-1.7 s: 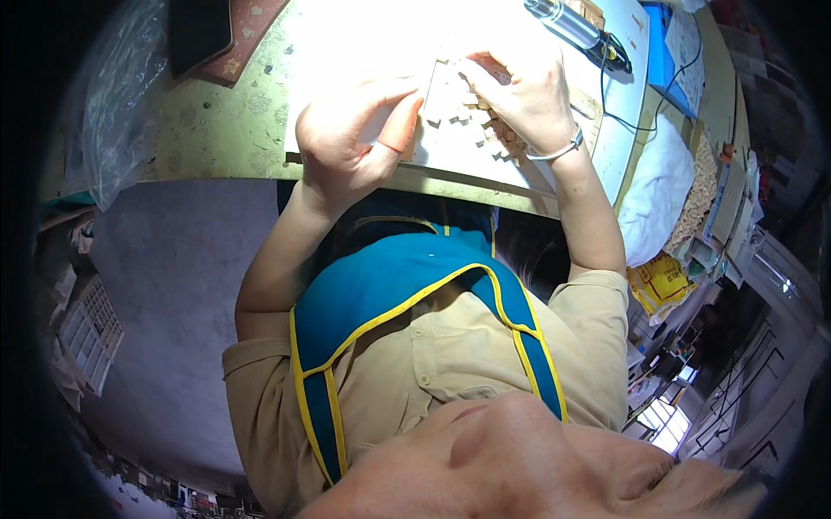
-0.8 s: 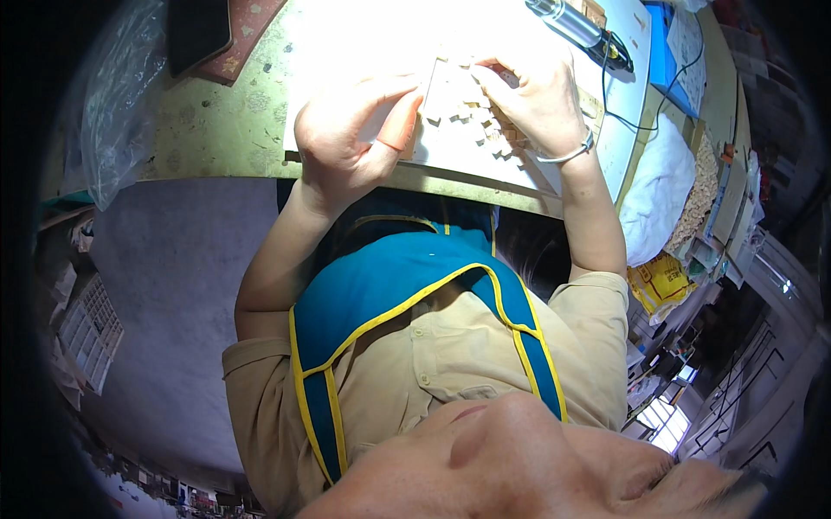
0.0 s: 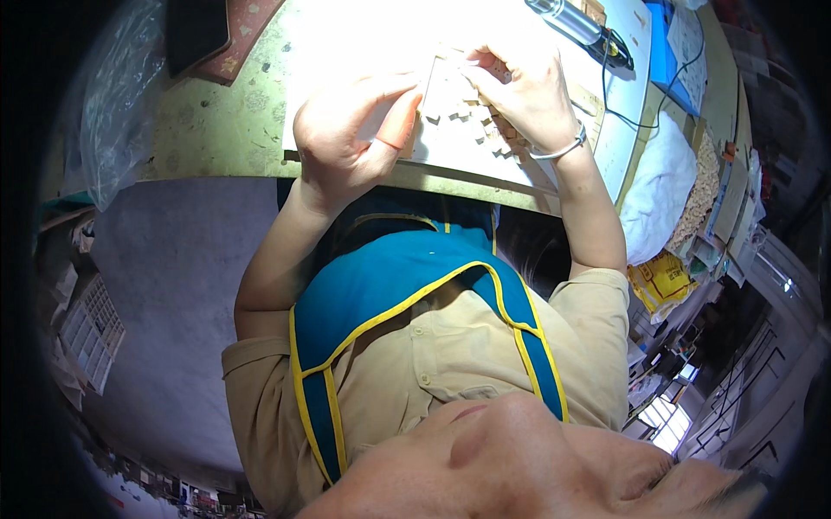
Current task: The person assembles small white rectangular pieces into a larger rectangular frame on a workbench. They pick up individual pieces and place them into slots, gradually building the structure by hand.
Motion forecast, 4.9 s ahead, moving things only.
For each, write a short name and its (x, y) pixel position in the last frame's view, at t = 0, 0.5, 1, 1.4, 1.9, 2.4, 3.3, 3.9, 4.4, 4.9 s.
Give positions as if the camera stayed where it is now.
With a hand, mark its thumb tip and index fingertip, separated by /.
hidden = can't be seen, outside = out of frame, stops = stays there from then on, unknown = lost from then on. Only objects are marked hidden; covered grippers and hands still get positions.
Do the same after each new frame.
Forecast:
small pale rectangular tile: (461, 61) (457, 59) (456, 59) (451, 56) (443, 50) hidden hidden hidden hidden hidden
small pale rectangular tile: hidden hidden hidden hidden hidden (471, 85) (477, 63) (470, 64) (463, 58) (465, 56)
right hand: (468, 68)/(476, 60) (464, 66)/(470, 57) (460, 63)/(468, 54) (454, 66)/(466, 56) (448, 65)/(457, 54) (471, 100)/(479, 85) (467, 69)/(475, 57) (475, 72)/(479, 64) (465, 65)/(472, 59) (464, 65)/(473, 59)

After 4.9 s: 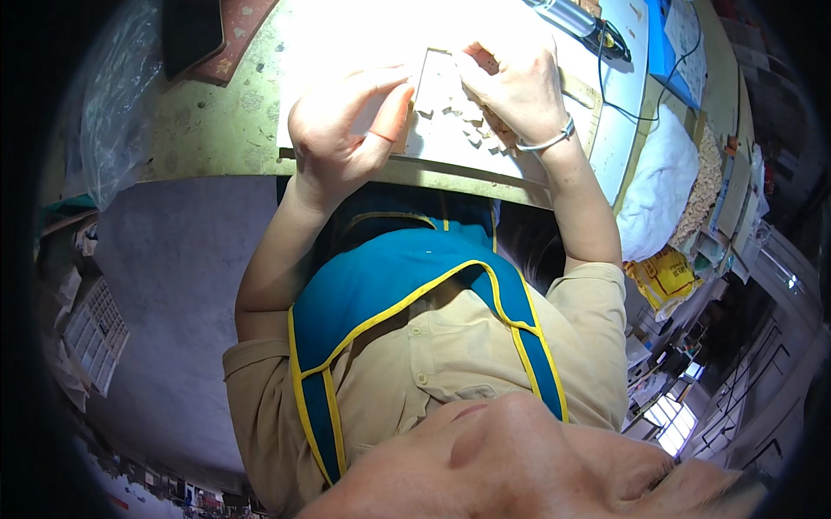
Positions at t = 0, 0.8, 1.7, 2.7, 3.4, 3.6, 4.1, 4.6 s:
small pale rectangular tile: hidden (499, 99) (486, 76) (474, 62) (477, 63) (469, 59) (461, 57) hidden
left hand: (406, 93)/(408, 73) (432, 113)/(421, 71) (417, 97)/(415, 79) (409, 96)/(412, 74) (413, 96)/(413, 78) (415, 95)/(415, 78) (413, 95)/(413, 78) (407, 96)/(413, 75)
right hand: (456, 60)/(466, 54) (498, 107)/(495, 93) (488, 85)/(487, 72) (476, 75)/(474, 59) (479, 76)/(483, 63) (471, 74)/(476, 62) (467, 68)/(469, 56) (501, 80)/(498, 65)

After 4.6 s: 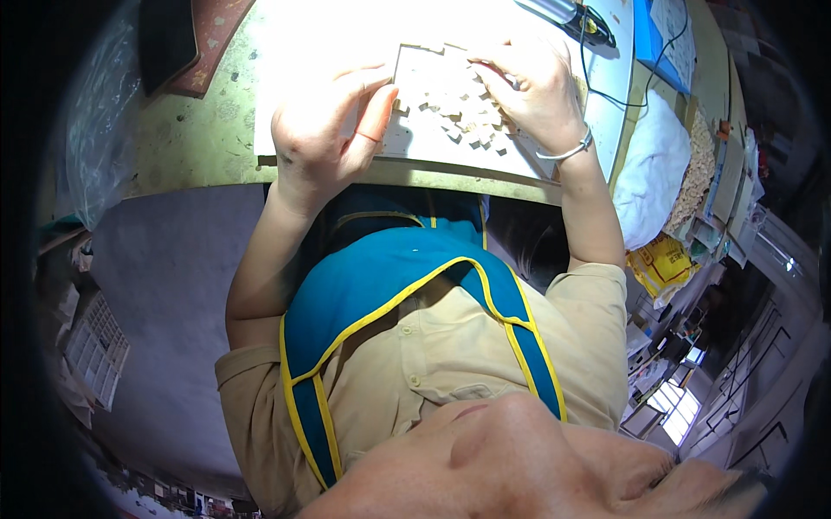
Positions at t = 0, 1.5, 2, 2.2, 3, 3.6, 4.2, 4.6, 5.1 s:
small pale rectangular tile: (469, 62) (451, 50) (449, 50) hidden hidden hidden hidden hidden hidden
small pale rectangular tile: hidden hidden hidden hidden (477, 65) (468, 63) (460, 55) stops
right hand: (481, 72)/(477, 57) (455, 64)/(463, 56) (452, 58)/(457, 52) (470, 60)/(477, 49) (485, 71)/(489, 62) (478, 74)/(477, 61) (468, 63)/(469, 58) (486, 62)/(488, 51) (499, 76)/(506, 67)

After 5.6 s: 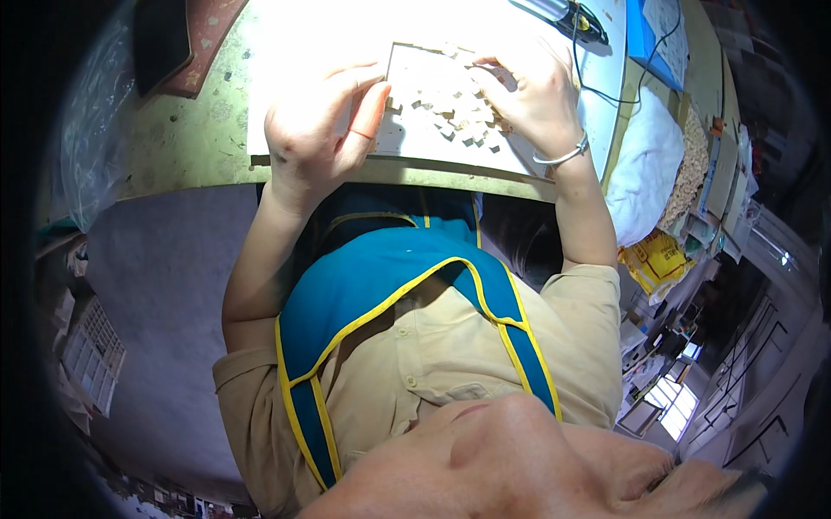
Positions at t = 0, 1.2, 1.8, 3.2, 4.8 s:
small pale rectangular tile: (469, 65) (439, 50) hidden hidden hidden
right hand: (478, 71)/(483, 58) (445, 63)/(448, 52) (461, 56)/(466, 41) (447, 49)/(452, 37) (499, 47)/(504, 35)

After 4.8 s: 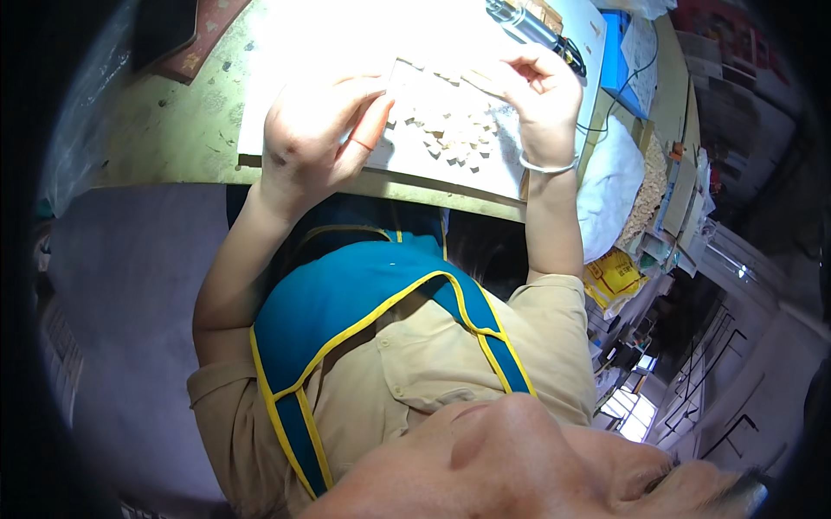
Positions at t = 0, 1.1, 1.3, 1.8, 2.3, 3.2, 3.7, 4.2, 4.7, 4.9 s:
left hand: (379, 102)/(385, 85) (389, 116)/(392, 95) (394, 124)/(402, 97) (459, 156)/(480, 96) (457, 161)/(475, 96) (391, 106)/(399, 71) (395, 115)/(400, 85) (409, 126)/(421, 85) (407, 127)/(416, 80) (413, 133)/(425, 85)
right hand: (493, 74)/(499, 63) (531, 120)/(525, 108) (513, 122)/(505, 108) (498, 128)/(496, 100) (491, 120)/(490, 91) (484, 109)/(490, 99) (453, 103)/(446, 80) stops

